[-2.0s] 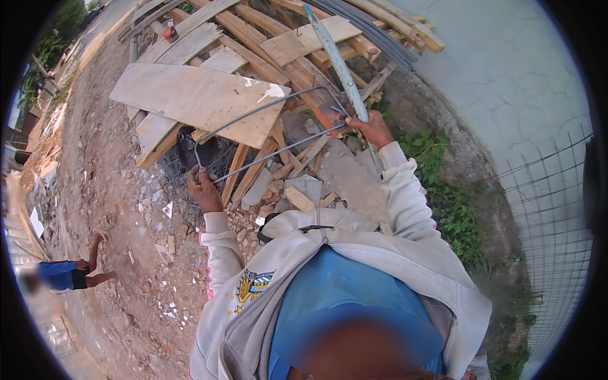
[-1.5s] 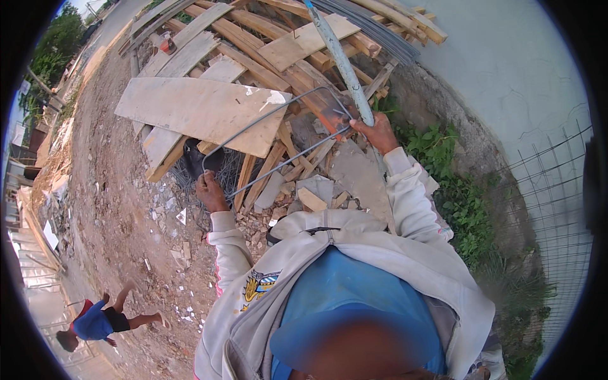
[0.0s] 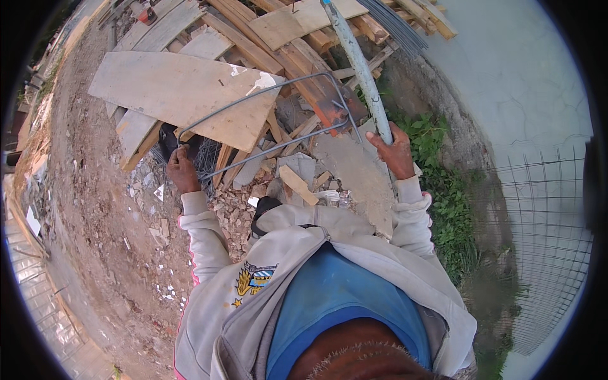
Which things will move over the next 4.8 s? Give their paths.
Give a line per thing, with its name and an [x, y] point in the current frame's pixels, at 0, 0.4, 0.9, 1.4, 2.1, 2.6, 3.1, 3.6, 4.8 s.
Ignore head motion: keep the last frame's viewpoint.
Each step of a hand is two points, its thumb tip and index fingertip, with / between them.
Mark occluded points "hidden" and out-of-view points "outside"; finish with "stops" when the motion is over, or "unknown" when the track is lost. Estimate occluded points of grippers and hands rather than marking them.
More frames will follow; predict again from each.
bent rectangular rebar stirrup: [275, 147] [275, 146] [270, 144] [268, 145] [270, 145] [270, 145] [267, 144] [272, 145] [267, 137]
pale blue pipe bending lever: [369, 87] [406, 154] [405, 199] [396, 203] [424, 163] [431, 149] [432, 155] [412, 207] [419, 226]
left hand: [181, 147]/[187, 145] [178, 147]/[185, 146] [176, 146]/[182, 144] [177, 146]/[182, 144] [176, 148]/[182, 145] [176, 147]/[181, 143] [176, 145]/[182, 143] [179, 142]/[188, 140] [188, 132]/[195, 132]
right hand: [368, 134]/[375, 134] [409, 193]/[415, 190] [417, 222]/[426, 219] [405, 229]/[415, 228] [440, 182]/[446, 178] [447, 164]/[452, 155] [447, 167]/[452, 160] [415, 230]/[425, 225] [414, 312]/[421, 307]

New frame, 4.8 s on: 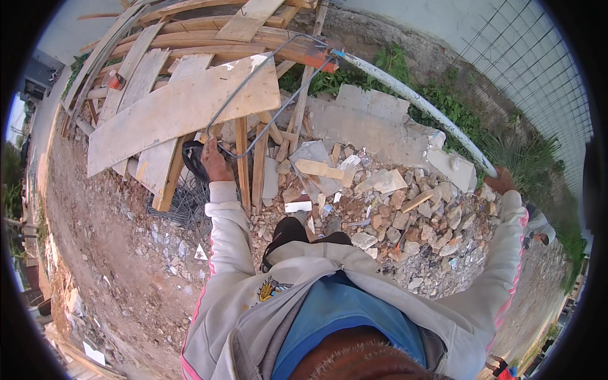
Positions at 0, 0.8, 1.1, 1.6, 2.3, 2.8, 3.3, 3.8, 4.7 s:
pale blue pipe bending lever: [437, 114] [392, 178] [404, 186] [367, 201] [363, 191] [367, 200] [312, 206] [344, 217] [352, 234]
left hand: [212, 138]/[219, 136] [221, 134]/[230, 136] [227, 133]/[235, 136] [224, 132]/[233, 134] [226, 131]/[234, 134] [227, 131]/[236, 132] [225, 130]/[233, 132] [226, 124]/[232, 125] [230, 110]/[241, 103]
right hand: [486, 181]/[488, 176] [396, 263]/[407, 266] [412, 272]/[417, 265] [361, 281]/[366, 279] [358, 265]/[354, 272] [365, 274]/[362, 276] [296, 263]/[294, 265] [325, 282]/[333, 274] [341, 277]/[344, 280]

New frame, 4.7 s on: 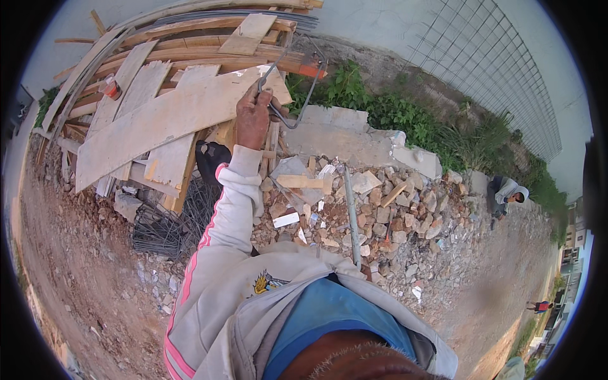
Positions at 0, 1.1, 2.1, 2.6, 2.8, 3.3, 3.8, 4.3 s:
bent rectangular rebar stirrup: [310, 91] [170, 224] hidden hidden hidden hidden hidden hidden
pale blue pipe bending lever: [352, 217] hidden hidden [360, 160] [380, 119] [393, 82] [364, 81] [357, 69]
straight steel rebar rod: hidden hidden hidden hidden hidden hidden [251, 13] [260, 1]
left hand: [267, 91]/[274, 87] [191, 243]/[191, 239] [252, 207]/[252, 206] [335, 98]/[334, 102] [356, 49]/[355, 53] [294, 22]/[292, 20] [293, 29]/[293, 27] [274, 10]/[272, 12]
right hand: [353, 258]/[357, 261] [325, 229]/[331, 229] [288, 204]/[293, 204] [375, 173]/[379, 175] [391, 140]/[394, 144] [383, 99]/[387, 102] [378, 94]/[383, 97] [373, 85]/[375, 89]

